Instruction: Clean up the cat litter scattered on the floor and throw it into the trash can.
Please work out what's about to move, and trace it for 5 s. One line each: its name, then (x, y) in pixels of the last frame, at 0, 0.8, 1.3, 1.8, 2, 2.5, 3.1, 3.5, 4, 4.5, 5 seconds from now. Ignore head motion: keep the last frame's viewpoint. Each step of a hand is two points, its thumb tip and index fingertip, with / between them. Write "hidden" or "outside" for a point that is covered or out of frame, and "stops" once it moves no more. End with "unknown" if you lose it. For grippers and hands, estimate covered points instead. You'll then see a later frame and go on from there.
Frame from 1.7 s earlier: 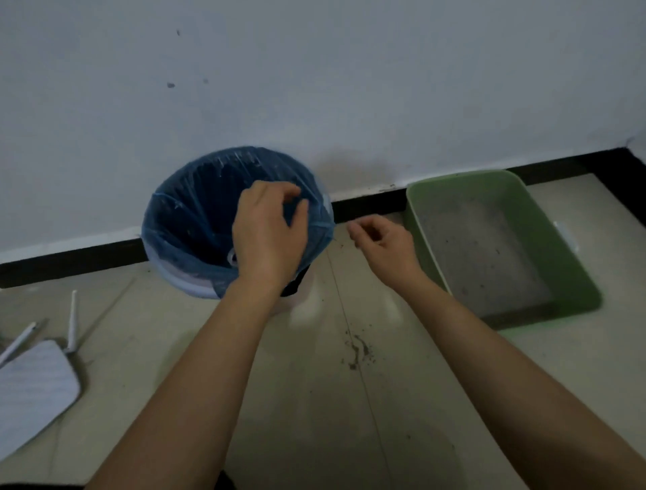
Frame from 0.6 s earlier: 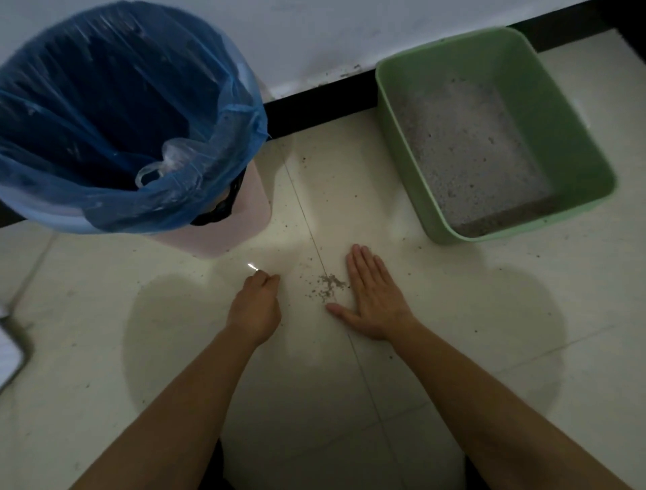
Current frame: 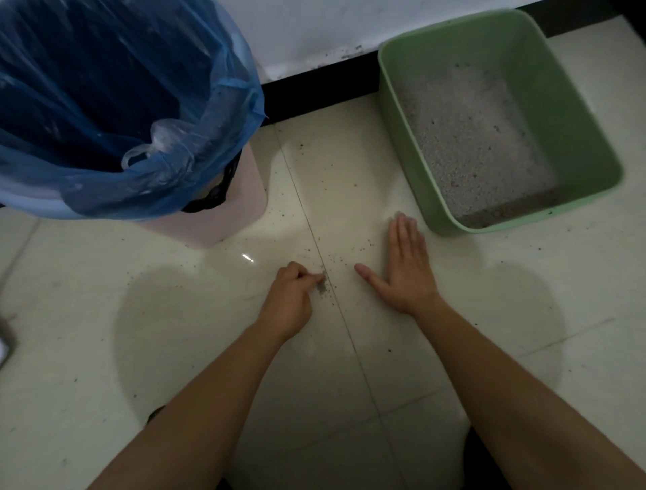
gray cat litter granules: (323, 284) (320, 283) (308, 288) (313, 284) (309, 284) (324, 289) (325, 289) (317, 297) stops
left hand: (299, 290)/(318, 273) (292, 288)/(306, 261) (257, 271)/(269, 259) (256, 277)/(270, 265) (255, 276)/(270, 263) (308, 283)/(300, 269) (309, 302)/(321, 292) (146, 63)/(159, 51) (76, 111)/(43, 67) (59, 106)/(34, 71) (143, 80)/(129, 47)
right hand: (359, 265)/(397, 221) (353, 280)/(392, 238) (308, 309)/(313, 271) (317, 296)/(318, 271) (317, 301)/(313, 289) (348, 270)/(345, 265) (362, 218)/(357, 216) outside (160, 77)/(142, 46) (147, 93)/(162, 105) (328, 208)/(329, 182)

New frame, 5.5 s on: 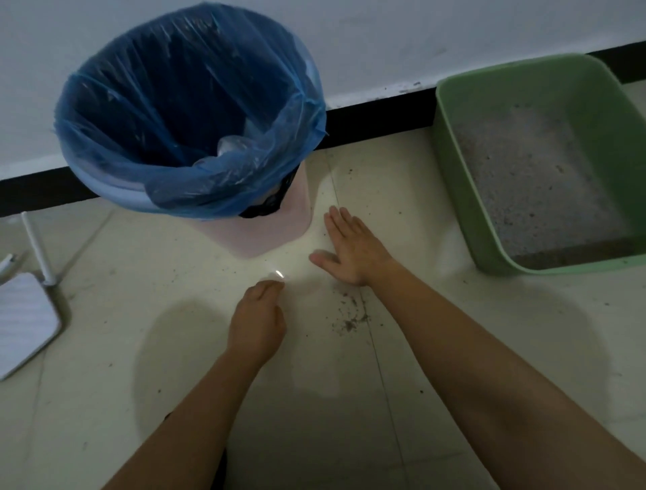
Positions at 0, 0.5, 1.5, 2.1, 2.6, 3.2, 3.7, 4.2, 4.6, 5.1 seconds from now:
gray cat litter granules: (350, 316) (349, 322) (354, 324) (346, 329) (346, 328) (341, 331) (339, 330) (353, 333) (358, 327) (350, 332)
left hand: (269, 310)/(279, 286) (292, 288)/(303, 261) (341, 332)/(337, 293) (356, 334)/(327, 293) (286, 321)/(274, 292) (292, 321)/(281, 293) (291, 317)/(279, 295) (361, 337)/(349, 321) (332, 351)/(344, 339) (87, 22)/(106, 26)
right hand: (314, 254)/(329, 213) (341, 342)/(344, 289) (371, 330)/(397, 270) (386, 340)/(419, 280) (331, 372)/(361, 305) (342, 340)/(344, 310) (356, 343)/(345, 331) (406, 288)/(404, 287) (399, 245)/(395, 244) outside

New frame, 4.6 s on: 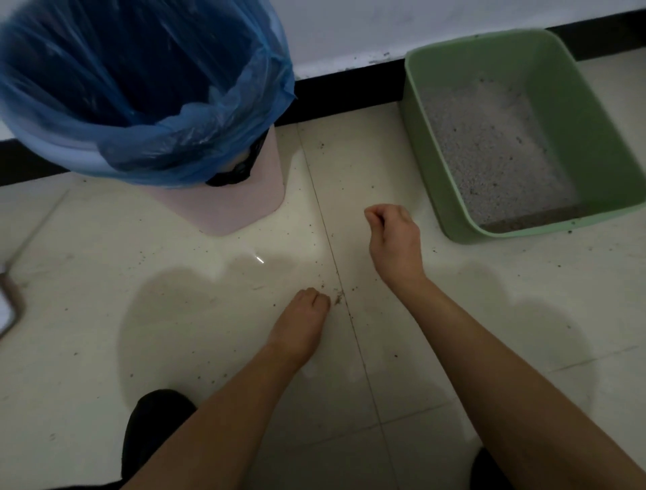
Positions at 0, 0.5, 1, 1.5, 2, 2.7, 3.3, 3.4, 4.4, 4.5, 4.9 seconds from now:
gray cat litter granules: (335, 299) (328, 304) (328, 304) (328, 304) (328, 304) (328, 304) (328, 304) (328, 304) (328, 311) (320, 312) (318, 313)
left hand: (311, 324)/(322, 311) outside (107, 88)/(68, 24) (217, 11)/outside (262, 270)/(274, 248) (271, 261)/(280, 238) (274, 263)/(278, 238) (269, 267)/(269, 242) (282, 325)/(271, 285) (254, 319)/(238, 285) (254, 312)/(235, 280)
right hand: (372, 215)/(368, 215) outside (188, 49)/(176, 14) (324, 116)/(338, 78) (328, 277)/(350, 228) (350, 265)/(382, 221) (368, 290)/(402, 250) (394, 284)/(435, 252) (311, 353)/(351, 298) (296, 357)/(333, 298) (323, 325)/(335, 289)

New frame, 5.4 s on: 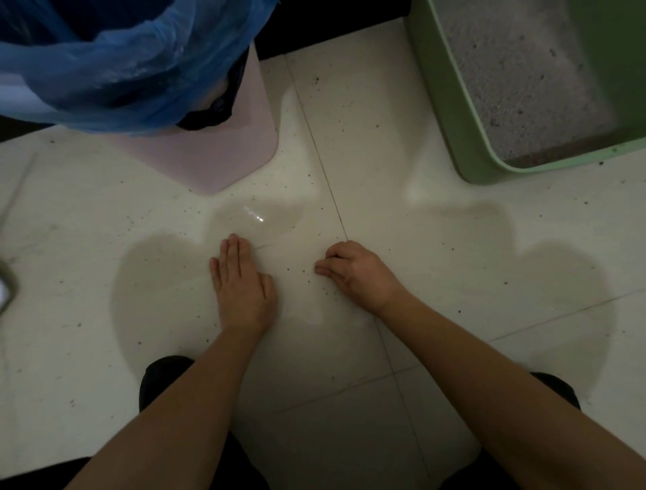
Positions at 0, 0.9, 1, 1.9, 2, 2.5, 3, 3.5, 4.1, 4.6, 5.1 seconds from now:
gray cat litter granules: (321, 270) (340, 257) (339, 259) (325, 274) (325, 274) (325, 274) (325, 274) (325, 274) (318, 281) (321, 274) (370, 60)
left hand: (259, 273)/(239, 240) (342, 259)/(337, 258) (337, 265)/(333, 262) outside outside outside (268, 241)/(272, 235) (261, 252)/(265, 244) (261, 254)/(264, 243) (261, 254)/(264, 241) (291, 129)/(287, 173)
right hand: (321, 267)/(322, 264) (393, 223)/(394, 224) (392, 221)/(393, 223) outside outside outside (340, 267)/(348, 219) (347, 290)/(352, 247) (321, 284)/(318, 270) (326, 274)/(325, 271) (371, 65)/(371, 76)

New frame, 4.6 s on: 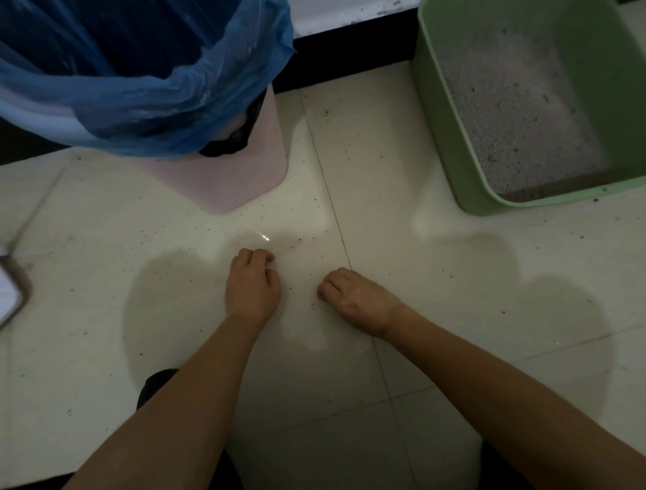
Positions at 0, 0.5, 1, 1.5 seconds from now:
gray cat litter granules: (321, 294) (373, 103) hidden hidden
left hand: (265, 272)/(269, 260) (299, 160)/(294, 199) outside outside
right hand: (326, 295)/(326, 292) (375, 105)/(375, 114) (151, 27)/(198, 35) outside

